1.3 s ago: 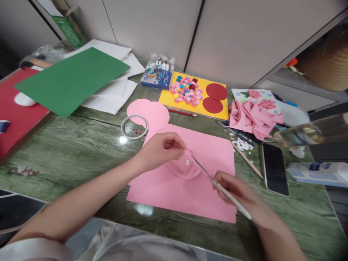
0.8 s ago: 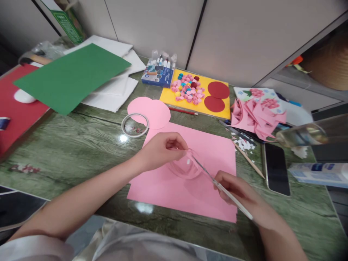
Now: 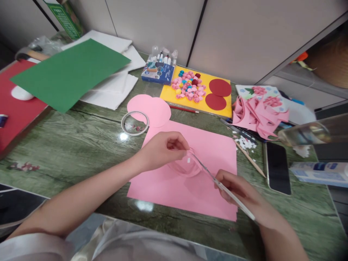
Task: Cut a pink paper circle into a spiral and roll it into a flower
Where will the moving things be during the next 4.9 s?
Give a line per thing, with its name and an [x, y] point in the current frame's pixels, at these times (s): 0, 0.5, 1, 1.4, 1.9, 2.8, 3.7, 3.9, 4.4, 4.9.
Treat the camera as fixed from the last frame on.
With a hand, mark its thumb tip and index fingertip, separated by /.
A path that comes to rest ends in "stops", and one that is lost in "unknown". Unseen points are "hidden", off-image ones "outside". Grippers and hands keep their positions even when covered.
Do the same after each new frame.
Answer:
white-handled scissors: [220, 185] [219, 185] [219, 185] [219, 185] [223, 180] [245, 154] [233, 158] stops
pink paper spiral: [186, 161] [186, 161] [186, 161] [186, 162] [187, 161] [189, 158] [196, 174] [198, 181] [201, 174] [201, 175]
left hand: [185, 154]/[186, 151] [184, 154]/[186, 151] [185, 155]/[186, 152] [184, 155]/[186, 152] [185, 153]/[185, 152] [185, 150]/[184, 147] [199, 162]/[196, 155] [206, 165]/[203, 155] [209, 168]/[210, 161] [208, 166]/[199, 167]
right hand: [221, 190]/[220, 194] [218, 189]/[222, 194] [217, 190]/[220, 194] [218, 190]/[222, 195] [220, 183]/[223, 189] [247, 152]/[237, 158] [217, 165]/[214, 167] [227, 163]/[222, 168] [218, 164]/[215, 168] [221, 173]/[213, 165]

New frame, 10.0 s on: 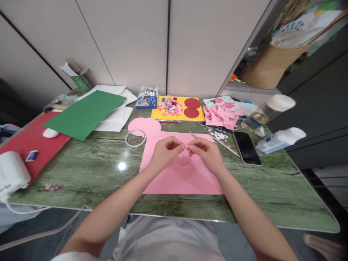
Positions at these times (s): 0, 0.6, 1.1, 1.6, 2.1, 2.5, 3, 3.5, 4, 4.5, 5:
pink paper spiral: [185, 153] [185, 155] [185, 156] [185, 158] [184, 161] [184, 161] [184, 162] [182, 159] [185, 157] stops
left hand: [187, 146]/[183, 149] [187, 148]/[183, 150] [187, 149]/[187, 150] [187, 152]/[190, 153] [190, 156]/[192, 155] [191, 158]/[193, 156] [194, 160]/[195, 160] [189, 151]/[190, 153] [189, 150]/[190, 150] [186, 151]/[192, 146] [188, 153]/[187, 143]
right hand: [189, 147]/[188, 147] [188, 149]/[190, 150] [188, 151]/[192, 151] [187, 153]/[193, 152] [188, 156]/[197, 152] [189, 157]/[199, 153] [188, 157]/[200, 155] [189, 153]/[199, 151] [190, 149]/[195, 148] [194, 146]/[187, 142] [190, 148]/[190, 149]

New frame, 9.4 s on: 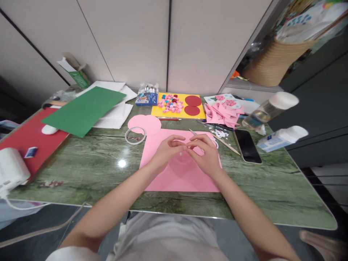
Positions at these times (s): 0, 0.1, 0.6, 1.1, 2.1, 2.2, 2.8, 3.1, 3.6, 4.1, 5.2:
right hand: [189, 148]/[186, 147] [188, 148]/[184, 145] [190, 147]/[191, 148] [188, 151]/[191, 152] [189, 148]/[187, 147] [189, 148]/[189, 149] [187, 151]/[191, 153] [187, 150]/[185, 148] [188, 147]/[186, 147] [187, 151]/[192, 152] [189, 147]/[189, 147]

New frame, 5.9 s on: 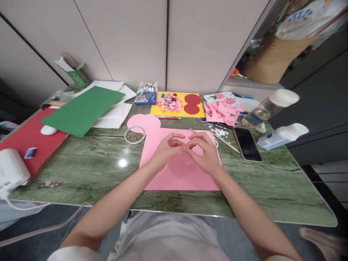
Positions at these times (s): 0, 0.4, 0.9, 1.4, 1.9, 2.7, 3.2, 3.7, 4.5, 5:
right hand: [187, 148]/[187, 148] [188, 147]/[180, 144] [188, 149]/[190, 149] [188, 149]/[187, 149] [189, 147]/[184, 145] [187, 149]/[188, 149] [187, 148]/[184, 145] [188, 149]/[191, 150] [187, 149]/[179, 145] [188, 148]/[188, 149]

